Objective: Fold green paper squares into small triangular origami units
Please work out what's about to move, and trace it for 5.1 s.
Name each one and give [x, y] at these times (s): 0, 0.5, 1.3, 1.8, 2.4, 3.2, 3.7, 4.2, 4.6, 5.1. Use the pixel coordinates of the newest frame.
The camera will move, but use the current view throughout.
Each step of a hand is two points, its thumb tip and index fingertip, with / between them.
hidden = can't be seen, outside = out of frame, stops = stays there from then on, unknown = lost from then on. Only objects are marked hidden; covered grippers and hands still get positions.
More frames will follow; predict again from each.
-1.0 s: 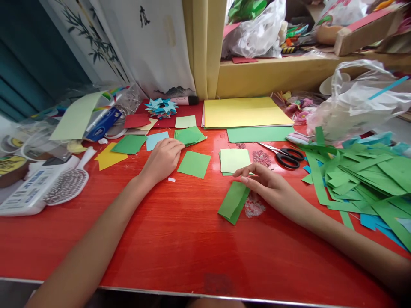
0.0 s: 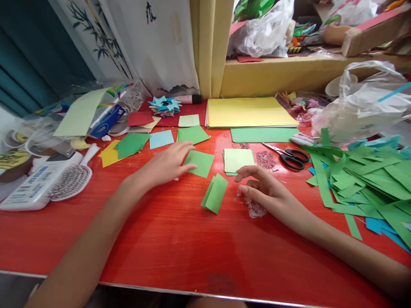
green paper square: [215, 193] [215, 193] [209, 167] [197, 166] stops
green paper square: [200, 163] [199, 158] [254, 167] [230, 174] [243, 174] [239, 197] [240, 201] [241, 208] [249, 224] [257, 193]
left hand: [194, 164]/[195, 147] [201, 165]/[201, 152] [215, 173]/[211, 153] [225, 171]/[226, 169] [224, 186]/[242, 174] [238, 181]/[236, 179] [239, 183]/[233, 188] [237, 183]/[230, 196] [245, 196]/[232, 206] [240, 190]/[228, 197]
right hand: [242, 185]/[239, 180] [240, 186]/[237, 183] [255, 167]/[251, 163] [241, 181]/[238, 186] [257, 164]/[247, 166] [241, 185]/[235, 193] [240, 184]/[239, 198] [240, 189]/[248, 204] [243, 191]/[247, 204] [253, 171]/[264, 186]

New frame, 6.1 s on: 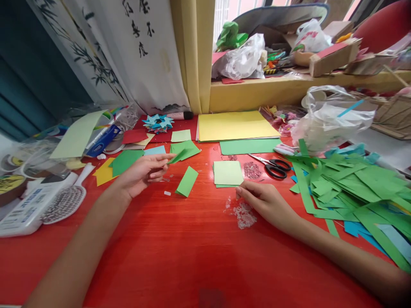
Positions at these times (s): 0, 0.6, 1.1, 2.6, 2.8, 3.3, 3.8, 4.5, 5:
green paper square: [178, 156] [192, 174] stops
pale green paper square: [228, 173] [228, 173] [226, 173] [229, 198] [227, 197] [225, 197] [225, 200] [224, 208] [218, 232]
left hand: [169, 165]/[174, 159] [173, 164]/[178, 168] [232, 232]/[235, 225] [218, 199]/[216, 201] [218, 196]/[216, 201] [223, 202]/[220, 190] [222, 200]/[221, 191] [224, 201]/[221, 208] [226, 202]/[219, 213]
right hand: [238, 188]/[243, 202] [241, 186]/[236, 186] [236, 183]/[234, 172] [234, 192]/[223, 189] [236, 190]/[221, 188] [230, 197]/[224, 193] [230, 198]/[224, 191] [227, 205]/[223, 192] [224, 213]/[219, 194]

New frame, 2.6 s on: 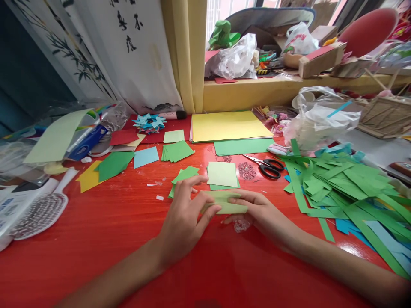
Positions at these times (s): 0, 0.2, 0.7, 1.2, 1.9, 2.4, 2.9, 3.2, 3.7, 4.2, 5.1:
pale green paper square: [225, 202] [223, 201] [221, 201] [221, 204] [220, 212] [214, 239] [226, 244] [227, 256] [216, 239] [170, 167] [169, 166]
left hand: [214, 204]/[212, 206] [214, 200]/[212, 206] [219, 206]/[215, 193] [218, 205]/[217, 194] [220, 205]/[217, 213] [222, 207]/[216, 219] [222, 207]/[220, 216] [220, 214]/[218, 225] [209, 201]/[208, 212] [153, 153]/[157, 156] [205, 206]/[211, 203]
right hand: [230, 196]/[219, 192] [232, 194]/[217, 191] [226, 202]/[220, 196] [226, 202]/[220, 194] [223, 209]/[219, 195] [220, 219]/[215, 198] [223, 210]/[220, 194] [220, 220]/[215, 196] [220, 223]/[213, 196] [223, 231]/[211, 207] [240, 180]/[233, 176]

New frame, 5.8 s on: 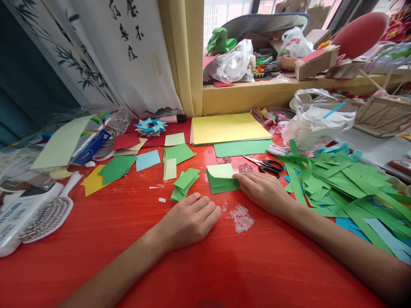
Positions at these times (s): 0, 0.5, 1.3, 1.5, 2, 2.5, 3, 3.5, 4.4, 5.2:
pale green paper square: [221, 171] [214, 196] [221, 204] [222, 201] [222, 203] [219, 215] [221, 233] [227, 257] [177, 171] [177, 171]
green paper square: [222, 182] [219, 184] [212, 189] [212, 189] [212, 189] [212, 189] [212, 189] [212, 189] [212, 189] [218, 208]
left hand: [213, 215]/[218, 211] [203, 211]/[212, 206] [211, 198]/[210, 202] [215, 204]/[214, 194] [215, 205]/[215, 196] [218, 207]/[214, 212] [220, 212]/[213, 217] [224, 222]/[219, 230] [157, 158]/[160, 156] [210, 230]/[213, 207]
right hand: [243, 180]/[236, 180] [237, 186]/[221, 195] [229, 199]/[218, 194] [228, 201]/[222, 198] [227, 200]/[223, 200] [221, 209]/[219, 209] [221, 214]/[216, 194] [219, 227]/[209, 198] [219, 257]/[221, 271] [237, 187]/[233, 190]

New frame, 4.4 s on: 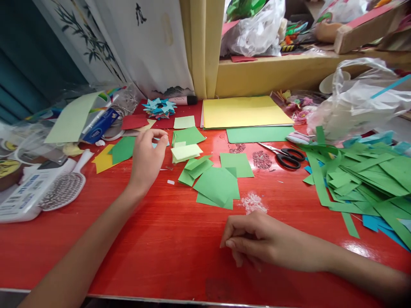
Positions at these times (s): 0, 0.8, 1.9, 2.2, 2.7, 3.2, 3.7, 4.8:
green paper square: [216, 185] [229, 194] [235, 204] [241, 213] [241, 206] [239, 194] [241, 188] [239, 188]
left hand: [166, 137]/[169, 136] [219, 214]/[223, 192] [221, 209]/[228, 205] [227, 222]/[232, 215] [226, 221]/[233, 214] [227, 199]/[228, 200] [239, 201]/[235, 164] [235, 195]/[235, 185]
right hand: [230, 242]/[231, 255] [253, 173]/[248, 176] [249, 193]/[264, 227] [242, 188]/[242, 194] [241, 192]/[234, 183] [246, 201]/[235, 177] [247, 184]/[238, 178] [245, 184]/[237, 179]

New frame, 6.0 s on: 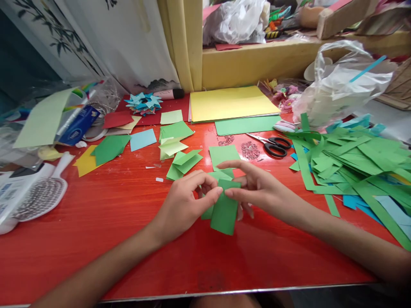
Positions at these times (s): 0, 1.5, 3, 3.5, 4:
green paper square: [225, 207] [226, 202] [146, 181] stops
green paper square: [207, 212] [207, 212] [207, 212] [223, 194] [217, 203]
left hand: [220, 189]/[214, 197] [218, 184]/[216, 190] [157, 145]/[164, 140] [226, 207]/[218, 181] [223, 207]/[212, 197]
right hand: [226, 190]/[218, 170] [223, 190]/[234, 199] unknown

